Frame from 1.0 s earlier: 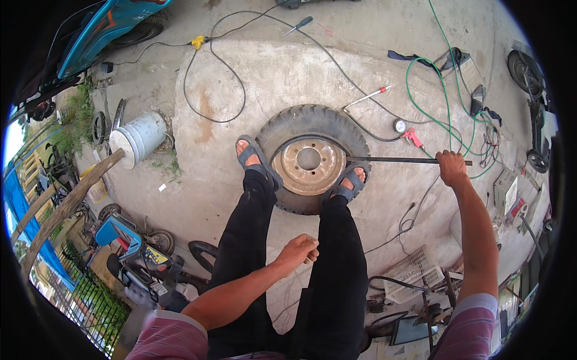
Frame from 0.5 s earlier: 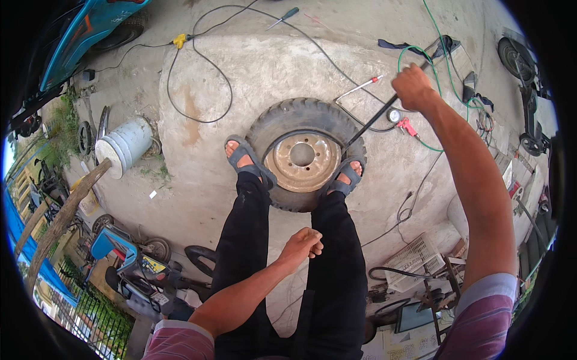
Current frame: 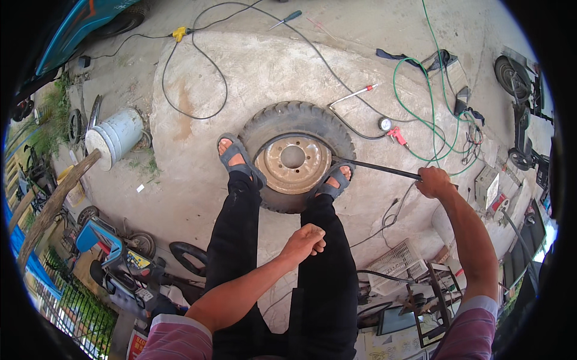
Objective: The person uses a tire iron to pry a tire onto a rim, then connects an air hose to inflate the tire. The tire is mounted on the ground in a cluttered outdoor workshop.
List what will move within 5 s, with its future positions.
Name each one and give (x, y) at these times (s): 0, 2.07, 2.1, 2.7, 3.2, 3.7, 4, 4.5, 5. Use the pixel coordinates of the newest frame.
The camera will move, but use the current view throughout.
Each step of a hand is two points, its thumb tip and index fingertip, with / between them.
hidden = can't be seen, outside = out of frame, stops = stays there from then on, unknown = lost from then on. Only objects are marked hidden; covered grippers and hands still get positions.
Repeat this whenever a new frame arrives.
long black metal tire iron: (393, 171) (311, 184) (309, 185) (275, 204) (237, 186) (213, 162) (210, 129) (206, 103) (243, 84)
left hand: (322, 232)/(323, 236) (278, 155)/(281, 159) (277, 156)/(281, 160) (275, 172)/(277, 178) (261, 167)/(257, 175) (204, 177)/(202, 176) (189, 132)/(184, 133) (191, 96)/(192, 93) (237, 76)/(236, 76)
right hand: (419, 184)/(424, 180) (342, 210)/(347, 216) (341, 213)/(345, 220) (284, 224)/(280, 233) (224, 194)/(224, 205) (183, 162)/(174, 167) (175, 142)/(163, 153) (236, 207)/(227, 212) (244, 194)/(235, 198)

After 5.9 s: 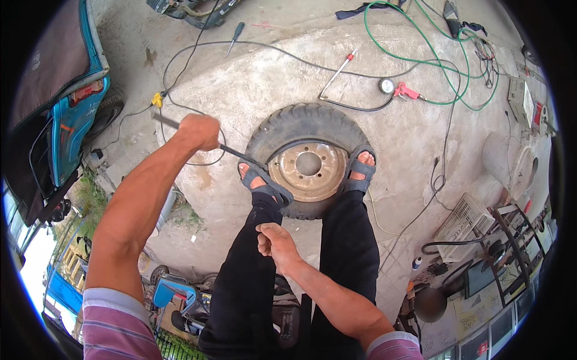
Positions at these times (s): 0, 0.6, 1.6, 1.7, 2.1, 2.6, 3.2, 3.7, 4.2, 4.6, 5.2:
long black metal tire iron: (215, 144) (257, 230) (312, 224) (308, 225) (315, 215) (312, 205) (317, 206) (339, 209) (379, 171) (389, 113) (374, 105)
left hand: (216, 143)/(207, 137) (263, 249)/(262, 254) (287, 194)/(298, 200) (308, 176)/(316, 183) (326, 173)/(327, 181) (325, 169)/(326, 176) (330, 162)/(330, 170) (343, 210)/(349, 220) (384, 154)/(394, 161) (404, 154)/(414, 160) (351, 232)/(363, 237)
right hand: (263, 227)/(258, 230) (265, 210)/(254, 221) (308, 227)/(305, 242) (305, 232)/(303, 247) (302, 239)/(302, 243) (300, 231)/(301, 235) (304, 224)/(304, 236) (331, 266)/(339, 271) (405, 210)/(413, 215) (428, 104)/(447, 98) (411, 95)/(427, 83)

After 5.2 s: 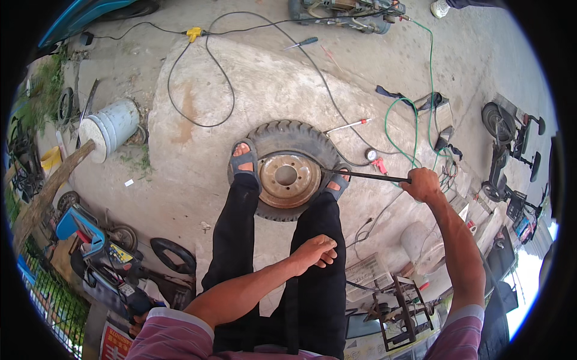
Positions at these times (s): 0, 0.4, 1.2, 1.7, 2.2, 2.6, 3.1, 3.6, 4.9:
long black metal tire iron: (379, 177) (383, 152) (367, 188) (375, 153) (358, 212) (360, 234) (313, 215) (276, 224) (279, 213)
left hand: (334, 243)/(336, 249) (345, 236)/(347, 243) (347, 223)/(350, 229) (332, 212)/(337, 217) (340, 216)/(339, 223) (348, 210)/(348, 217) (293, 184)/(304, 190) (276, 190)/(280, 199) (275, 180)/(279, 191)
right hand: (403, 186)/(414, 186) (411, 148)/(418, 145) (392, 205)/(402, 207) (390, 151)/(391, 150) (362, 233)/(374, 234) (384, 269)/(390, 267) (338, 275)/(350, 255) (274, 255)/(270, 260) (281, 247)/(287, 246)

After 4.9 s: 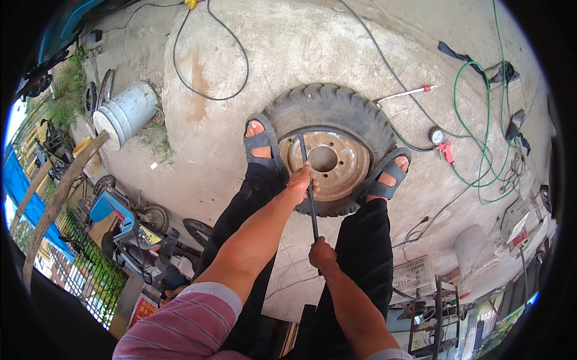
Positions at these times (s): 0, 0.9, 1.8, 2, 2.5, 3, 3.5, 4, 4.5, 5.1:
long black metal tire iron: (312, 205) (298, 213) (267, 187) (253, 171) (218, 83) (230, 63) (251, 53) (264, 38) (232, 67) (327, 38)
left hand: (307, 162)/(314, 176) (302, 209)/(310, 226) (278, 174)/(281, 184) (236, 173)/(239, 157) (213, 82)/(243, 96) (232, 44)/(238, 59) (258, 33)/(261, 48) (273, 17)/(275, 33) (215, 34)/(219, 47) (347, 11)/(339, 29)
right hand: (312, 247)/(320, 245) (294, 261)/(303, 271) (271, 191)/(268, 213) (242, 161)/(245, 179) (193, 56)/(179, 63) (263, 219)/(245, 220) (262, 206)/(250, 210) (289, 190)/(272, 189) (278, 201)/(266, 201) (288, 190)/(275, 190)

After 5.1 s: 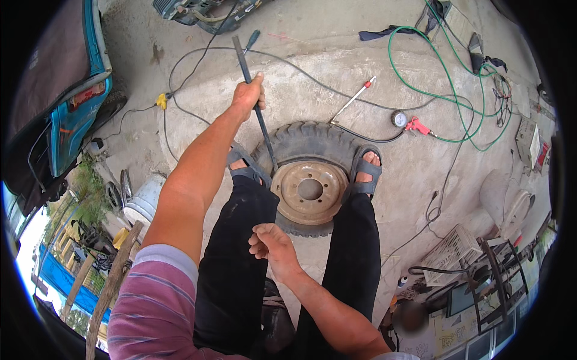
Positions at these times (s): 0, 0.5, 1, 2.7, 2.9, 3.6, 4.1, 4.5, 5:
long black metal tire iron: (256, 105) (223, 144) (213, 170) (300, 232) (303, 228) (305, 221) (306, 226) (291, 185) (237, 127)
left hand: (259, 75)/(261, 93) (223, 119)/(224, 139) (170, 145)/(179, 168) (307, 188)/(310, 194) (308, 186)/(310, 192) (312, 173)/(312, 174) (293, 215)/(301, 220) (298, 177)/(299, 187) (185, 93)/(201, 100)
right hand: (259, 229)/(254, 232) (273, 218)/(266, 222) (247, 167)/(231, 174) (290, 254)/(286, 262) (295, 257)/(299, 260) (297, 249)/(302, 254) (301, 221)/(298, 230) (296, 173)/(285, 181) (299, 202)/(287, 207)

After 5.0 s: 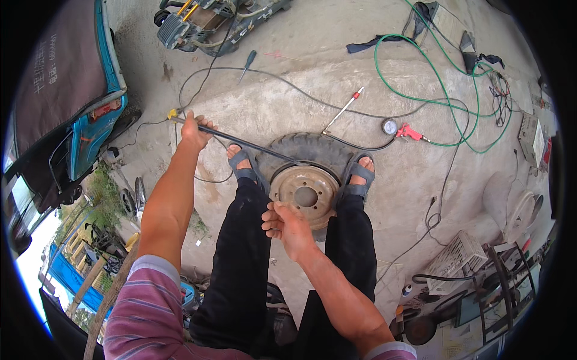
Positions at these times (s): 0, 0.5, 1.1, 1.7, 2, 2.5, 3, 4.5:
long black metal tire iron: (236, 140) outside (174, 313) (328, 279) (434, 243) (362, 179) (348, 147) (276, 254)
right hand: (278, 203)/(270, 207) (269, 202)/(264, 203) (274, 311)/(282, 304) (327, 306)/(331, 307) (415, 254)/(416, 256) (369, 195)/(371, 196) (363, 154)/(367, 157) (339, 231)/(341, 219)

